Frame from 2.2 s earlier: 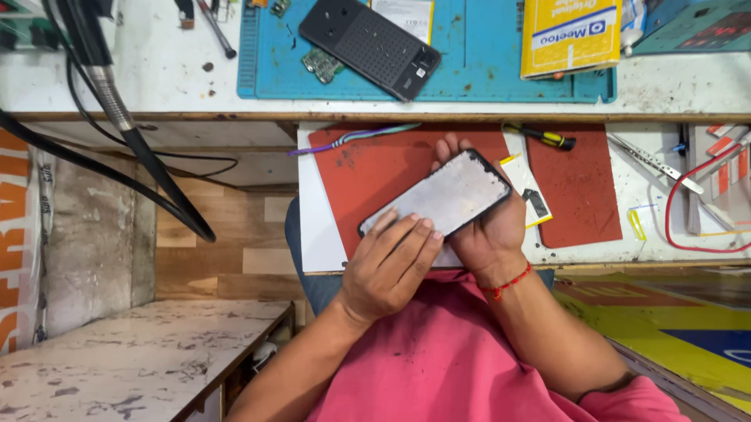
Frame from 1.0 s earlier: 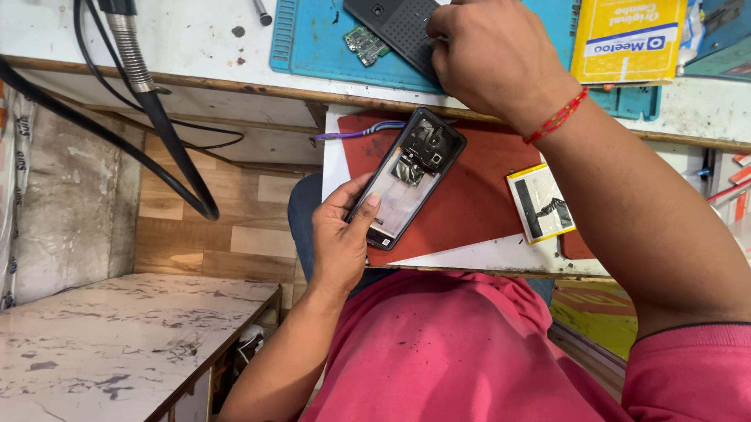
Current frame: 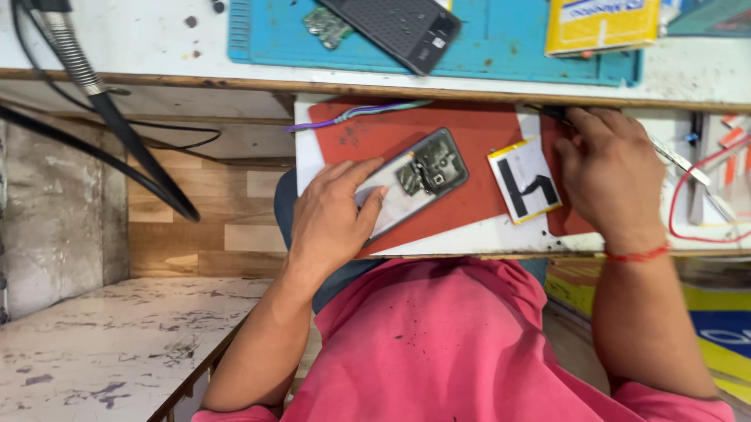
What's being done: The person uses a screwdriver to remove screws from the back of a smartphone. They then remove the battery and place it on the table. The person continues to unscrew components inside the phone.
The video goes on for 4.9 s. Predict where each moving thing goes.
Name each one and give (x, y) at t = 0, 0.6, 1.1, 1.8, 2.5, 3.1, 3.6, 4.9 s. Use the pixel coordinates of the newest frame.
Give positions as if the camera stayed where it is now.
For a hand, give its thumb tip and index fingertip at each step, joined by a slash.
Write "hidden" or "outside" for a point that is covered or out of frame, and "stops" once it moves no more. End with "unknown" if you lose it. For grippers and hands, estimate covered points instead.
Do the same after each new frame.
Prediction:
opened smartphone: (397, 190) (395, 185) (403, 184) (404, 182) (405, 185) (404, 182) (404, 182) (437, 170)
yellow and black screwdriver: (556, 113) (494, 176) (485, 175) (465, 172) (477, 145) (487, 120) (503, 126) (566, 129)
left hand: (387, 193)/(379, 158) (416, 217)/(403, 164) (418, 216)/(407, 169) (420, 216)/(408, 166) (417, 217)/(405, 167) (416, 215)/(403, 166) (415, 211)/(382, 155) (420, 215)/(428, 197)
right hand: (559, 145)/(567, 121) (499, 180)/(507, 170) (481, 185)/(491, 171) (470, 183)/(473, 177) (445, 164)/(450, 147) (479, 138)/(486, 121) (511, 137)/(519, 127) (511, 155)/(489, 139)

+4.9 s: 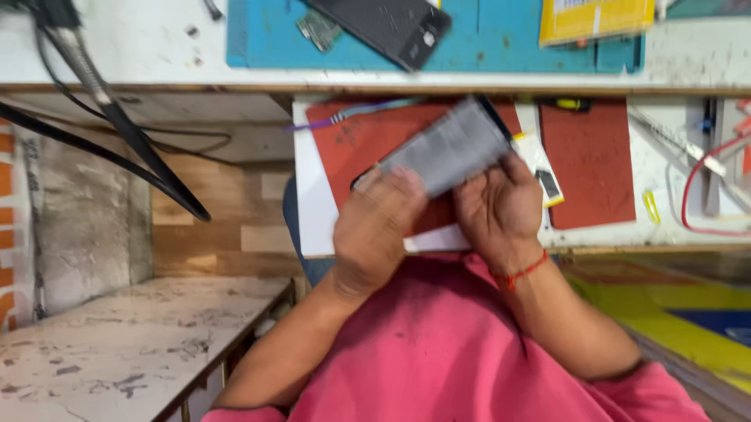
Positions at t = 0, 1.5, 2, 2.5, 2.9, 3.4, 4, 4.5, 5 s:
opened smartphone: (434, 155) (391, 172) (398, 175) (404, 183) (404, 183) (404, 183) (404, 183) (393, 182) (390, 180)
yellow and black screwdriver: (563, 104) (513, 104) (496, 138) (545, 136) (574, 153) (567, 153) (563, 153) (504, 132) (485, 131)
left hand: (413, 197)/(419, 179) (414, 206)/(386, 148) (413, 209)/(395, 160) (434, 132)/(429, 134) (442, 125)/(436, 128) (445, 124)/(440, 124) (438, 127)/(437, 125) (437, 151)/(432, 136) (434, 153)/(429, 138)
right hand: (508, 135)/(484, 119) (524, 116)/(531, 103) (509, 151)/(505, 134) (552, 143)/(557, 138) (573, 160)/(579, 157) (566, 161)/(574, 162) (559, 162)/(570, 162) (511, 134)/(513, 128) (494, 135)/(496, 129)

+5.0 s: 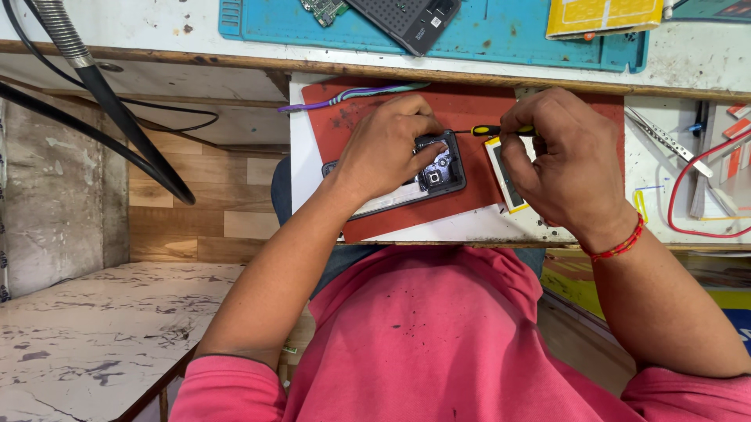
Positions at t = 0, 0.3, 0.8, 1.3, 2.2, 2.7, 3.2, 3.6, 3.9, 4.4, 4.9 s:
yellow and black screwdriver: (502, 130) (501, 132) (471, 119) (478, 108) (497, 154) (484, 158) (479, 164) (441, 162) stops
left hand: (444, 150)/(440, 134) (444, 150)/(440, 134) (443, 145)/(438, 133) (441, 140)/(440, 130) (405, 17)/(404, 3) (397, 125)/(391, 103) (418, 200)/(396, 150) stops
right hand: (508, 135)/(512, 129) (508, 137)/(511, 131) (479, 118)/(486, 107) (488, 112)/(486, 101) (491, 157)/(507, 147) (478, 166)/(492, 156) (479, 169)/(488, 160) (456, 162)/(451, 141) (458, 161)/(452, 145) (459, 165)/(454, 143) (445, 163)/(448, 135)

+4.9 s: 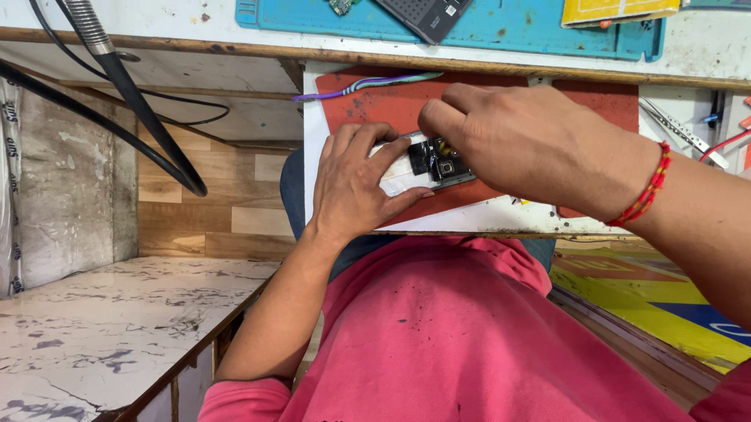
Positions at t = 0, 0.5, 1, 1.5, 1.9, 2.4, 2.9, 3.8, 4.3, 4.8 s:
opened smartphone: (407, 166) (411, 168) (431, 130) (429, 126) (395, 153) (386, 146) (386, 148) (424, 127) (444, 156) (392, 128)
yellow and black screwdriver: (445, 147) (533, 120) (629, 142) (620, 139) (584, 147) stops
left hand: (425, 195)/(406, 142) (411, 206)/(381, 145) (409, 170)/(422, 153) (390, 163)/(401, 143) (369, 162)/(359, 134) (380, 173)/(356, 133) (399, 194)/(362, 134) (362, 143)/(359, 115) (431, 159)/(436, 130) (412, 141)/(384, 99)
right hand: (452, 151)/(455, 122) (524, 132)/(545, 106) (620, 147)/(651, 152) (608, 147)/(623, 155) (490, 167)/(495, 157) (454, 118)/(465, 116) (481, 8)/(474, 2) (475, 157)/(473, 141) (469, 157)/(467, 126) (429, 201)/(436, 166)

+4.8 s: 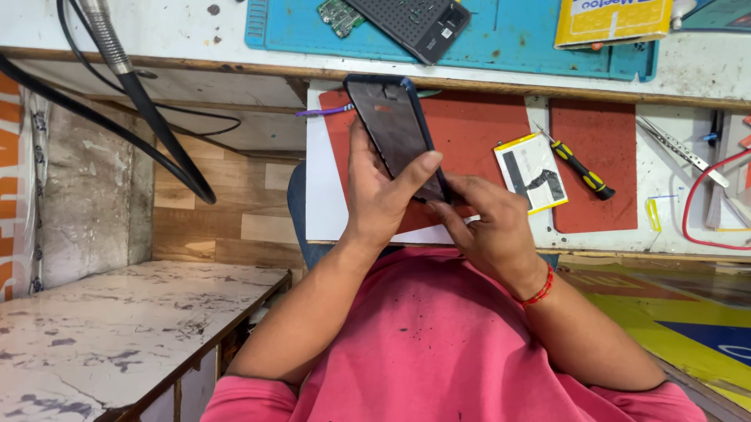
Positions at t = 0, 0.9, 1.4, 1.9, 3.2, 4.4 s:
opened smartphone: (399, 138) (393, 144) (407, 136) (426, 140) (428, 167) (414, 159)
left hand: (418, 151)/(393, 110) (417, 152)/(381, 114) (448, 156)/(389, 107) (467, 164)/(406, 109) (440, 190)/(396, 114) (407, 180)/(391, 135)
right hand: (435, 209)/(443, 175) (447, 205)/(446, 198) (446, 161)/(466, 124) (477, 137)/(471, 92) (507, 189)/(496, 180) (447, 205)/(443, 180)

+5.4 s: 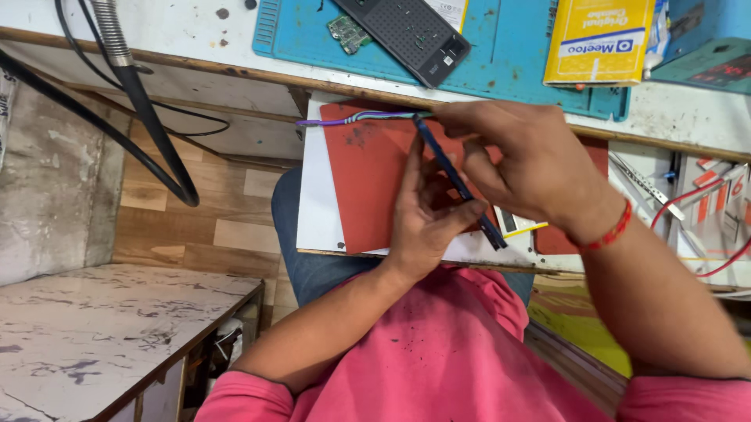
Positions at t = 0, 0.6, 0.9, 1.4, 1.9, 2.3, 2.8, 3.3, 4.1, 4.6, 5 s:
opened smartphone: (459, 182) (460, 180) (460, 180) (454, 174) (448, 165) (475, 189) (472, 178) (446, 201) (450, 215) (443, 210) (428, 212)
left hand: (479, 209)/(428, 133) (489, 204)/(430, 126) (482, 207)/(426, 130) (481, 208)/(423, 133) (484, 200)/(422, 131) (491, 204)/(455, 136) (484, 203)/(443, 126) (414, 189)/(464, 166) (419, 178)/(475, 188) (439, 193)/(453, 196) (428, 191)/(434, 176)
right hand: (474, 147)/(447, 116) (447, 163)/(419, 116) (451, 168)/(417, 117) (453, 176)/(418, 114) (429, 144)/(419, 113) (438, 130)/(444, 123) (450, 105)/(452, 95) (469, 177)/(457, 110) (482, 189)/(472, 129) (473, 188)/(470, 128) (457, 192)/(465, 138)

